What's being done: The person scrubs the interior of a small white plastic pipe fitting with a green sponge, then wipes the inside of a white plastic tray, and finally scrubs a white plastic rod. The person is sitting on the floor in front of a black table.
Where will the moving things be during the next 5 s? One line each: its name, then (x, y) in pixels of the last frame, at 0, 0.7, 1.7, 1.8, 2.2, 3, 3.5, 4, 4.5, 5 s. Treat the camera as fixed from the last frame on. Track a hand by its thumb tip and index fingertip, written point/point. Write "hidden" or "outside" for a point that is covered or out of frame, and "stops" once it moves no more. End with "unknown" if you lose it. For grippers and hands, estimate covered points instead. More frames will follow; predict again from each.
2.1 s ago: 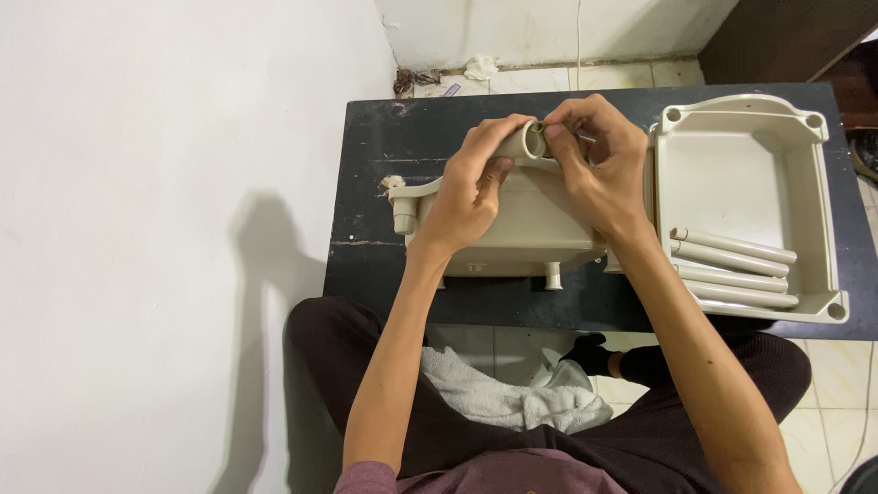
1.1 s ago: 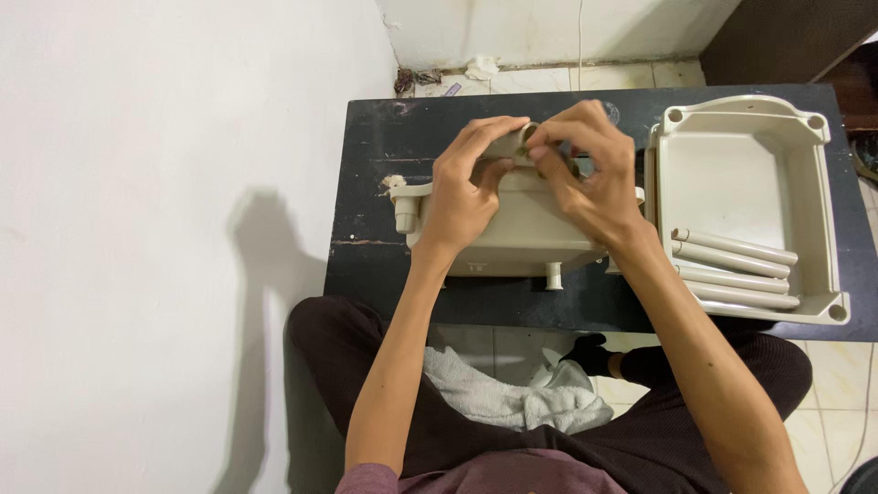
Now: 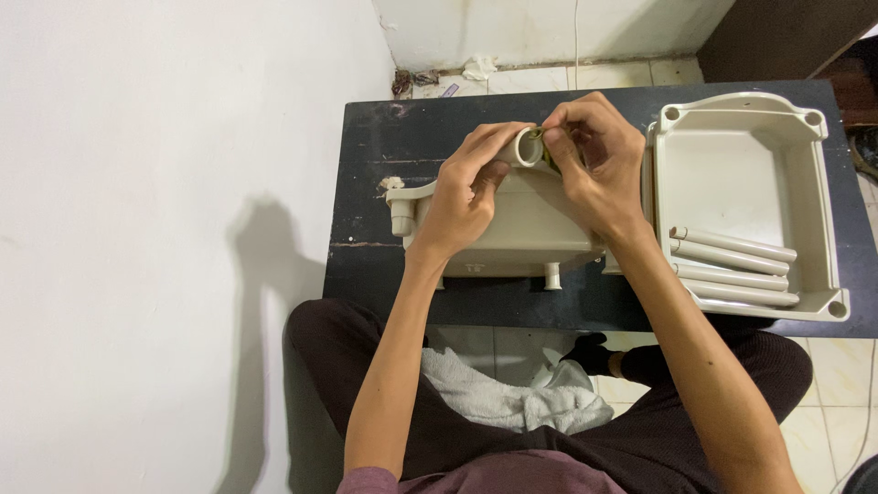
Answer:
short white plastic pipe fitting: (519, 148) (521, 151) (497, 138) (502, 142) (506, 144) (518, 149) (516, 154) (508, 155) (506, 151) (500, 146)
green sponge cloth: (543, 143) (541, 139) (544, 150) (539, 155) (538, 167) (543, 147) (534, 135) (525, 144) (546, 166) (536, 136)
left hand: (498, 173)/(533, 128) (493, 181)/(530, 133) (517, 157)/(503, 118) (522, 162)/(511, 125) (521, 165)/(523, 123) (522, 166)/(534, 135) (534, 174)/(528, 133) (532, 170)/(529, 130) (517, 168)/(516, 134) (516, 161)/(513, 130)
right hand: (546, 130)/(548, 130) (549, 123)/(549, 118) (552, 127)/(551, 126) (545, 140)/(546, 135) (540, 149)/(538, 148) (552, 130)/(548, 129) (544, 135)/(541, 123) (538, 144)/(529, 134) (521, 164)/(526, 149) (536, 157)/(529, 146)

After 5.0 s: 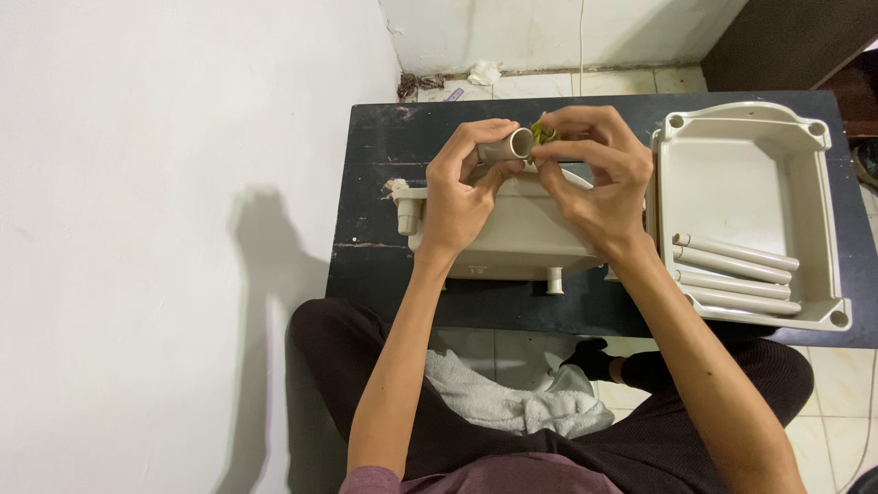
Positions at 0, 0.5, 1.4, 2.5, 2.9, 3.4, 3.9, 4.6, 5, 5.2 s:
short white plastic pipe fitting: (505, 147) (506, 146) (518, 151) (490, 130) (468, 144) (445, 159) (447, 149) (497, 130) (538, 133) (550, 144)
green sponge cloth: (542, 137) (539, 151) (540, 150) (547, 139) (519, 184) (503, 183) (503, 183) (515, 161) (524, 162) (516, 138)
white plastic tray with legs: (521, 225) (521, 225) (521, 225) (521, 225) (521, 225) (521, 225) (521, 225) (520, 211) (524, 208) (528, 188)
left hand: (520, 162)/(518, 131) (519, 162)/(516, 131) (526, 170)/(535, 131) (498, 135)/(497, 100) (473, 152)/(468, 119) (443, 166)/(440, 137) (436, 186)/(431, 162) (446, 190)/(446, 195) (470, 194)/(482, 214) (477, 194)/(490, 216)
right hand: (541, 158)/(535, 147) (543, 156)/(543, 133) (551, 152)/(550, 142) (556, 140)/(561, 119) (533, 179)/(519, 171) (541, 134)/(525, 124) (466, 140)/(460, 111) (520, 111)/(516, 87) (565, 116)/(560, 94) (585, 132)/(586, 130)

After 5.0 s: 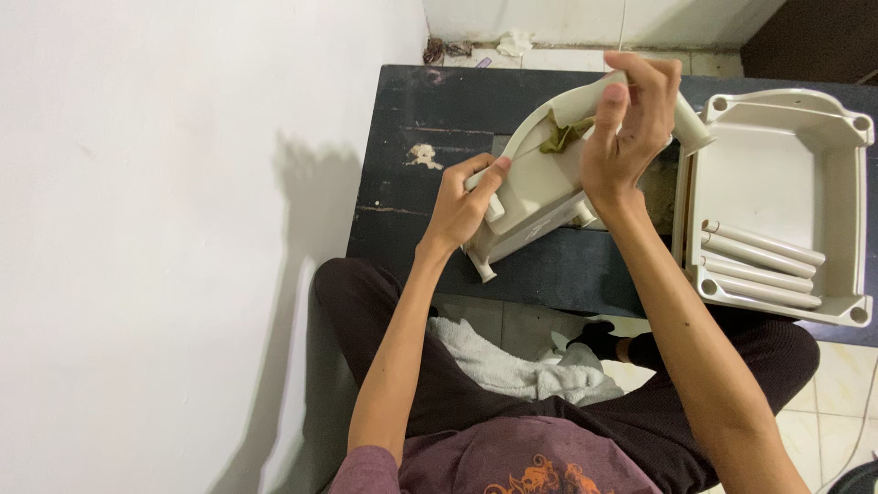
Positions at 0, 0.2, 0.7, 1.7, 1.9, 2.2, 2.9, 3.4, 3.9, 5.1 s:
short white plastic pipe fitting: (583, 103) (592, 118) (578, 160) (592, 209) (596, 206) (593, 203) (591, 206) (595, 203) (593, 205) (584, 196)
green sponge cloth: (564, 133) (560, 107) (579, 90) stops
white plastic tray with legs: (550, 185) (556, 165) (566, 144) (567, 158) (565, 155) (567, 157) (565, 158) (571, 152) (570, 157) (569, 148)
left hand: (505, 163)/(512, 185) (512, 163)/(521, 188) (537, 150)/(548, 163) (555, 146)/(568, 148) (557, 145)/(573, 153) (561, 147)/(575, 147) (557, 156)/(574, 152) (563, 155)/(527, 101) (561, 155)/(536, 98) (553, 149)/(529, 93)
right hand: (616, 87)/(611, 64) (631, 106)/(630, 106) (594, 148)/(603, 147) (618, 196)/(603, 196) (621, 191)/(609, 195) (618, 181)/(608, 201) (613, 185)/(609, 216) (616, 173)/(614, 215) (613, 187)/(601, 201) (600, 171)/(600, 216)

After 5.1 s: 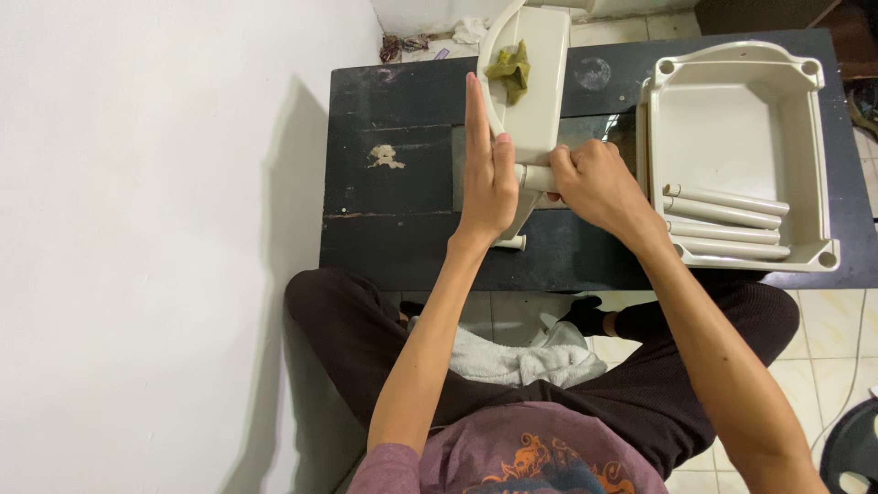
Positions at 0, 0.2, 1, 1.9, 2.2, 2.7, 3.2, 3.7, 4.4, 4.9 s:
short white plastic pipe fitting: (543, 178) (542, 180) (547, 183) (547, 183) (513, 195) (494, 212) (471, 210) (453, 197) stops
green sponge cloth: (509, 70) (509, 70) (509, 70) (509, 70) (513, 80) (543, 116) (557, 119) (570, 123) stops
white plastic tray with legs: (527, 132) (528, 135) (529, 136) (534, 135) (533, 135) (549, 169) (552, 185) (547, 192) stops
left hand: (502, 136)/(471, 82) (503, 136)/(474, 81) (509, 137)/(479, 83) (509, 139)/(480, 87) (477, 141)/(466, 119) (494, 146)/(493, 128) (443, 142)/(478, 140) (418, 185)/(449, 137) (420, 168)/(450, 138) (423, 170)/(452, 140)
right hand: (555, 152)/(562, 196) (556, 142)/(568, 185) (562, 150)/(573, 201) (564, 150)/(576, 202) (579, 177)/(580, 169) (531, 246)/(516, 165) (494, 254)/(492, 132) (471, 244)/(493, 136) (470, 236)/(488, 134) (470, 236)/(491, 140)

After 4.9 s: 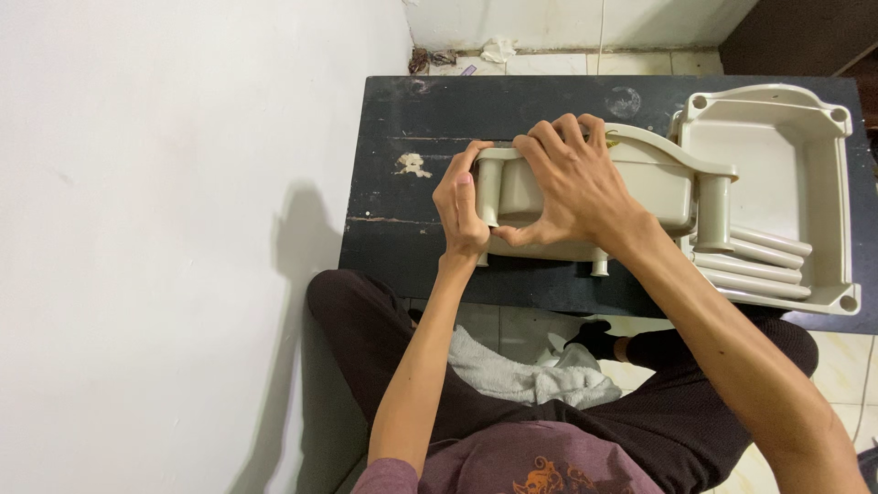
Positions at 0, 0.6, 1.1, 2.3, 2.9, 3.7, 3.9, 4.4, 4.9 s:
short white plastic pipe fitting: (488, 196) (492, 189) (482, 182) (627, 255) hidden hidden hidden hidden hidden
green sponge cloth: (612, 140) (587, 139) (567, 138) (654, 146) (618, 207) (566, 233) (582, 217) (578, 212) (573, 191)
white plastic tray with legs: (586, 204) (592, 204) (572, 196) (540, 176) (520, 207) (526, 205) stops
left hand: (462, 172)/(491, 144) (473, 173)/(490, 139) (468, 166)/(477, 130) (616, 250)/(622, 202) (609, 283)/(607, 254) (426, 195)/(419, 178) (427, 199)/(422, 186) (432, 200)/(430, 178) (441, 199)/(431, 175)
right hand: (500, 241)/(529, 147) (505, 221)/(518, 126) (624, 150)/(637, 121) (666, 153)/(656, 152) (629, 209)/(629, 207) (567, 237)/(563, 224) (578, 218)/(575, 210) (573, 226)/(567, 213) (541, 219)/(564, 189)

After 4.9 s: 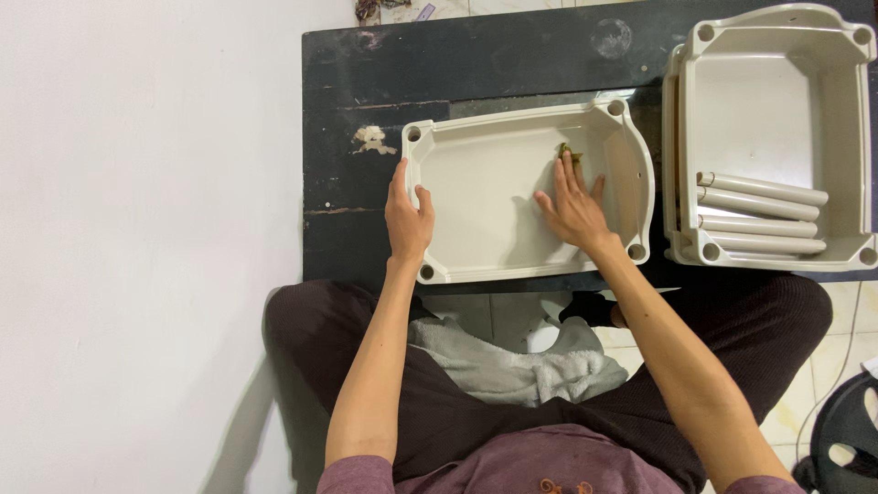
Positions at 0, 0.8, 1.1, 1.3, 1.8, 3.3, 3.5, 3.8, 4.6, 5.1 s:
green sponge cloth: (568, 155) (542, 192) (547, 180) (565, 150) (589, 150) (591, 143) (551, 162) (559, 142) (551, 140) (580, 144)
right hand: (534, 193)/(558, 154) (556, 191)/(554, 175) (526, 221)/(535, 185) (537, 189)/(552, 152) (547, 187)/(577, 148) (540, 181)/(577, 143) (526, 202)/(557, 153) (519, 186)/(554, 140) (524, 183)/(557, 138) (545, 186)/(570, 144)

